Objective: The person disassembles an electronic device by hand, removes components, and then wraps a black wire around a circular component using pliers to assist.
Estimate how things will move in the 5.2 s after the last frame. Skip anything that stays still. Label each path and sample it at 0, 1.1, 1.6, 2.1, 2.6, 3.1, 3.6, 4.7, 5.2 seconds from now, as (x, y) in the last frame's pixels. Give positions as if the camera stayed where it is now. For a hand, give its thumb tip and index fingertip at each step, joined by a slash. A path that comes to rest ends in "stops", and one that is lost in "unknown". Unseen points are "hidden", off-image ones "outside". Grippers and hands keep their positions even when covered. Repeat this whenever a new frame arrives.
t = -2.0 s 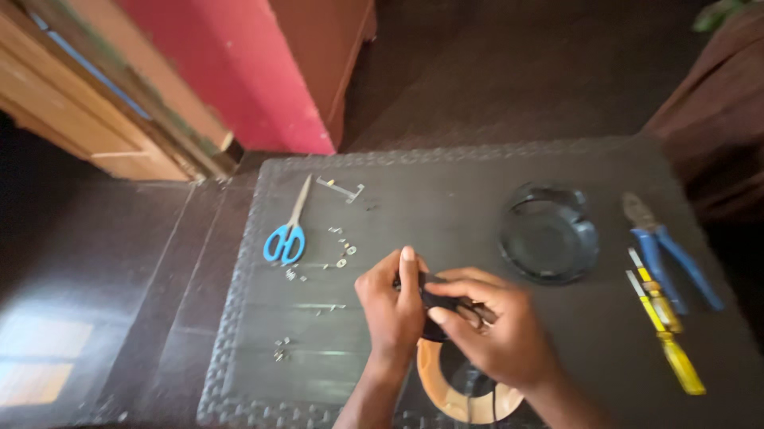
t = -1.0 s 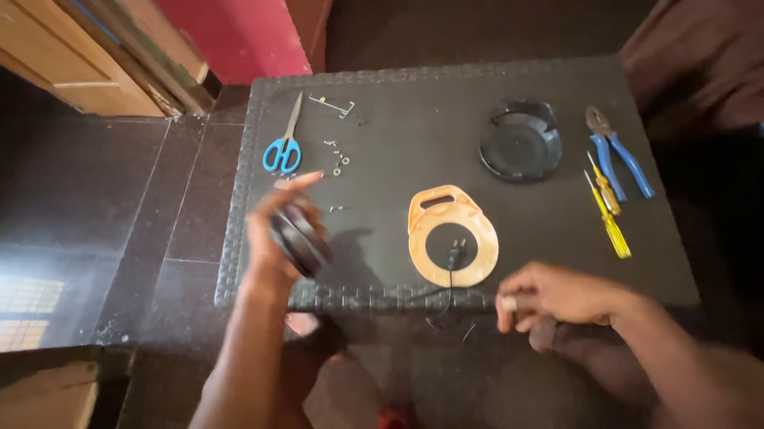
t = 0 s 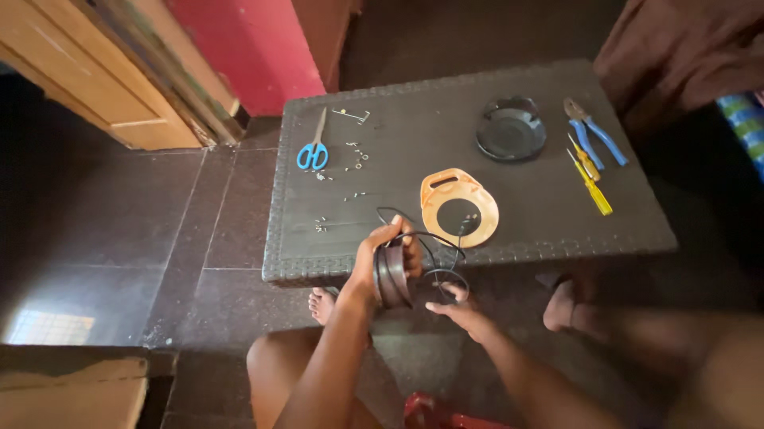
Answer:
round black and purple cord reel: (392, 275) (309, 249) (321, 234) (379, 236) (408, 264) (409, 196) (432, 180) (437, 160) (427, 164)
black power cord with plug: (444, 256) (387, 232) (421, 39) (456, 130) (453, 123) (467, 144) (460, 133) (460, 126) (464, 128)
left hand: (397, 219)/(403, 242) (293, 194)/(306, 210) (298, 184)/(311, 196) (371, 181)/(379, 200) (444, 220)/(432, 232) (398, 152)/(400, 172) (416, 135)/(424, 154) (427, 162)/(412, 154) (422, 161)/(412, 158)
right hand: (430, 306)/(440, 286) (514, 311)/(498, 300) (470, 4)/(452, 4) (497, 140)/(488, 126) (440, 184)/(433, 165) (501, 167)/(501, 145) (442, 169)/(440, 164) (450, 172)/(448, 149) (443, 168)/(437, 153)

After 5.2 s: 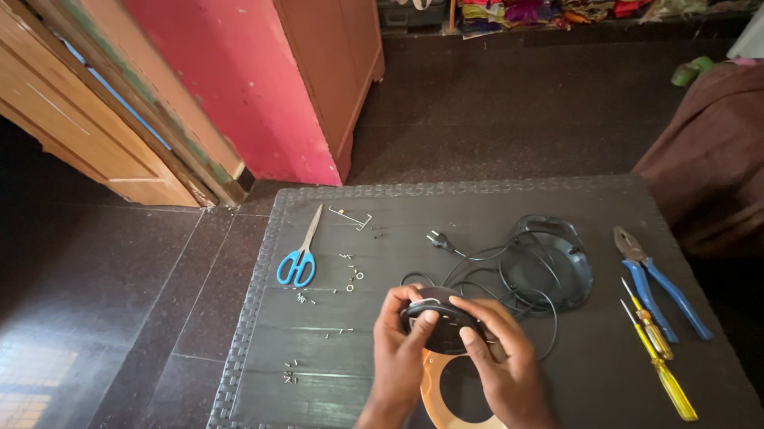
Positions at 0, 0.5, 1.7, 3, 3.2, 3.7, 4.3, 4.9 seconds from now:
round black and purple cord reel: (443, 319) (437, 320) (439, 310) (408, 328) (409, 339) (395, 343) (399, 333) (432, 324)
black power cord with plug: (499, 276) (507, 278) (516, 275) (508, 270) (486, 286) (481, 285) (488, 277) (493, 280)
left hand: (436, 312)/(422, 306) (440, 319)/(432, 304) (428, 299)/(422, 278) (384, 297)/(404, 305) (381, 301)/(396, 310) (369, 310)/(386, 316) (370, 308)/(389, 312) (393, 311)/(418, 307)
right hand: (465, 333)/(457, 305) (462, 332)/(463, 324) (463, 324)/(465, 300) (438, 363)/(426, 340) (431, 369)/(432, 356) (428, 368)/(416, 349) (424, 371)/(417, 349) (445, 339)/(453, 322)

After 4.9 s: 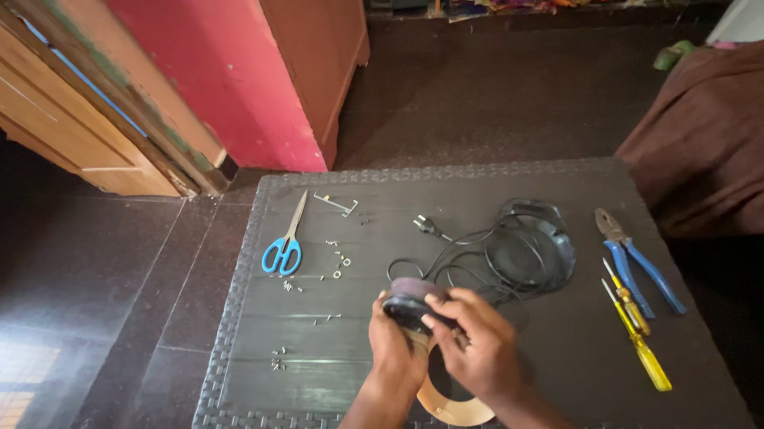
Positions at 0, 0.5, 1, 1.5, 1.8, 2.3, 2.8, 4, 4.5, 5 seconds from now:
round black and purple cord reel: (417, 305) (409, 324) (389, 315) (386, 318) (386, 318) (386, 318) (391, 309) (393, 324) (385, 317) (379, 315)
black power cord with plug: (475, 260) (464, 264) stops
left hand: (379, 294)/(403, 289) (365, 282)/(392, 301) (369, 286)/(382, 290) (366, 294)/(386, 296) (360, 295)/(378, 294) (360, 294)/(375, 296) (333, 276)/(361, 294) (338, 281)/(370, 305) (327, 291)/(357, 300) (332, 302)/(357, 299)
right hand: (429, 319)/(436, 302) (407, 348)/(413, 322) (426, 331)/(422, 319) (418, 337)/(417, 330) (409, 357)/(415, 345) (409, 345)/(393, 319) (405, 336)/(423, 323) (426, 332)/(406, 323) (419, 334)/(416, 327) (413, 335)/(400, 320)

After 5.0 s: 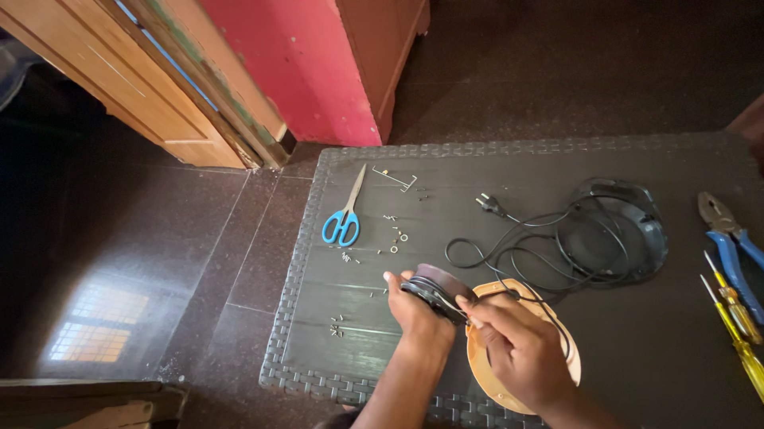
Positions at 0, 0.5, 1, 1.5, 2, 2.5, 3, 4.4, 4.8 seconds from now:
round black and purple cord reel: (438, 293) (429, 291) (466, 295) (449, 307) (447, 308) (446, 297) (448, 301) (469, 298) (449, 299)
black power cord with plug: (537, 247) (535, 243) (544, 249) (542, 248) (539, 248) (536, 248) (540, 248) (555, 249) (541, 245)
left hand: (388, 277)/(414, 275) (392, 286)/(432, 271) (398, 262)/(433, 261) (407, 254)/(445, 278) (399, 259)/(446, 274) (393, 259)/(429, 269) (399, 256)/(436, 273) (406, 266)/(440, 268) (391, 255)/(427, 275)
right hand: (478, 317)/(464, 300) (468, 323)/(467, 313) (482, 314)/(494, 296) (484, 325)/(473, 298) (479, 330)/(468, 299) (485, 324)/(475, 307) (485, 335)/(454, 296) (489, 328)/(493, 293) (480, 327)/(475, 298)

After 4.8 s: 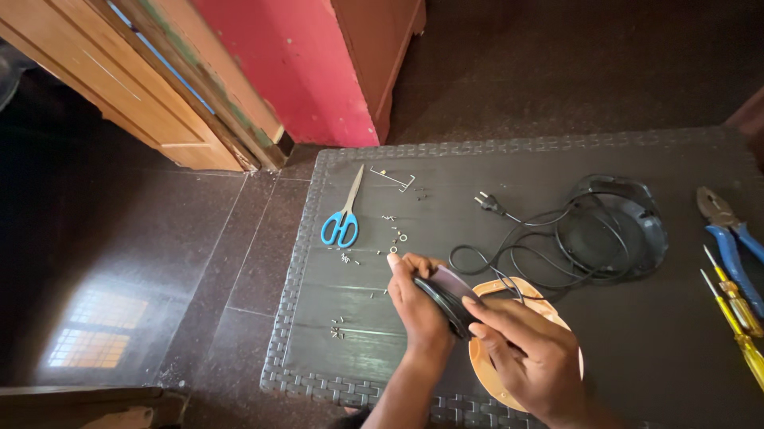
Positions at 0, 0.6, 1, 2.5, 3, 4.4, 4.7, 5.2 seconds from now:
round black and purple cord reel: (448, 300) (438, 300) (454, 299) (463, 320) (460, 311) (456, 287) (474, 288) (488, 284)
black power cord with plug: (540, 244) (538, 246) (540, 248) (553, 247) (552, 248) (564, 242) (573, 249) (583, 245)
left hand: (390, 256)/(426, 276) (407, 285)/(436, 282) (397, 283)/(440, 279) (435, 261)/(480, 277) (426, 254)/(467, 258) (424, 258)/(443, 259) (445, 265)/(468, 265) (447, 260)/(476, 264)
right hand: (480, 328)/(474, 298) (468, 332)/(458, 303) (466, 328)/(472, 297) (460, 371)/(459, 277) (452, 358)/(465, 274) (496, 319)/(477, 285) (509, 319)/(499, 286) (518, 313)/(512, 272)

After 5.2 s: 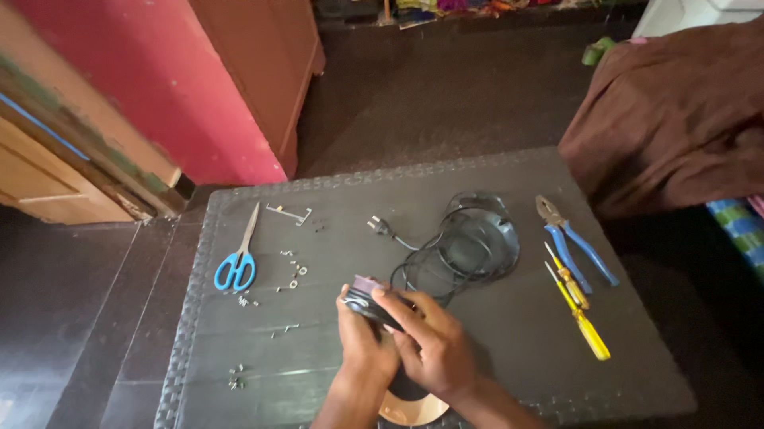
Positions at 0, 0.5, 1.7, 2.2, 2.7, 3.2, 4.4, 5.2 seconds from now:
round black and purple cord reel: (376, 304) (384, 300) (319, 313) (303, 319) (337, 325) (380, 322) (351, 319) (345, 310)
black power cord with plug: (436, 256) (437, 249) (418, 260) (422, 263) (426, 264) (430, 254) stops
orange ring-shaped cover with handle: (412, 372) (412, 372) (412, 372) (421, 369) (486, 344) stops
left hand: (345, 288)/(370, 287) (345, 279)/(369, 270) (273, 285)/(298, 289) (255, 290)/(282, 295) (295, 285)/(321, 298) (356, 280)/(364, 304) (306, 280)/(326, 292) (299, 285)/(322, 301)
right hand: (396, 325)/(381, 289) (390, 319)/(373, 283) (415, 305)/(410, 297) (447, 390)/(451, 378) (499, 326)/(500, 327) (381, 318)/(367, 284) (376, 326)/(359, 299) (359, 338)/(351, 295)

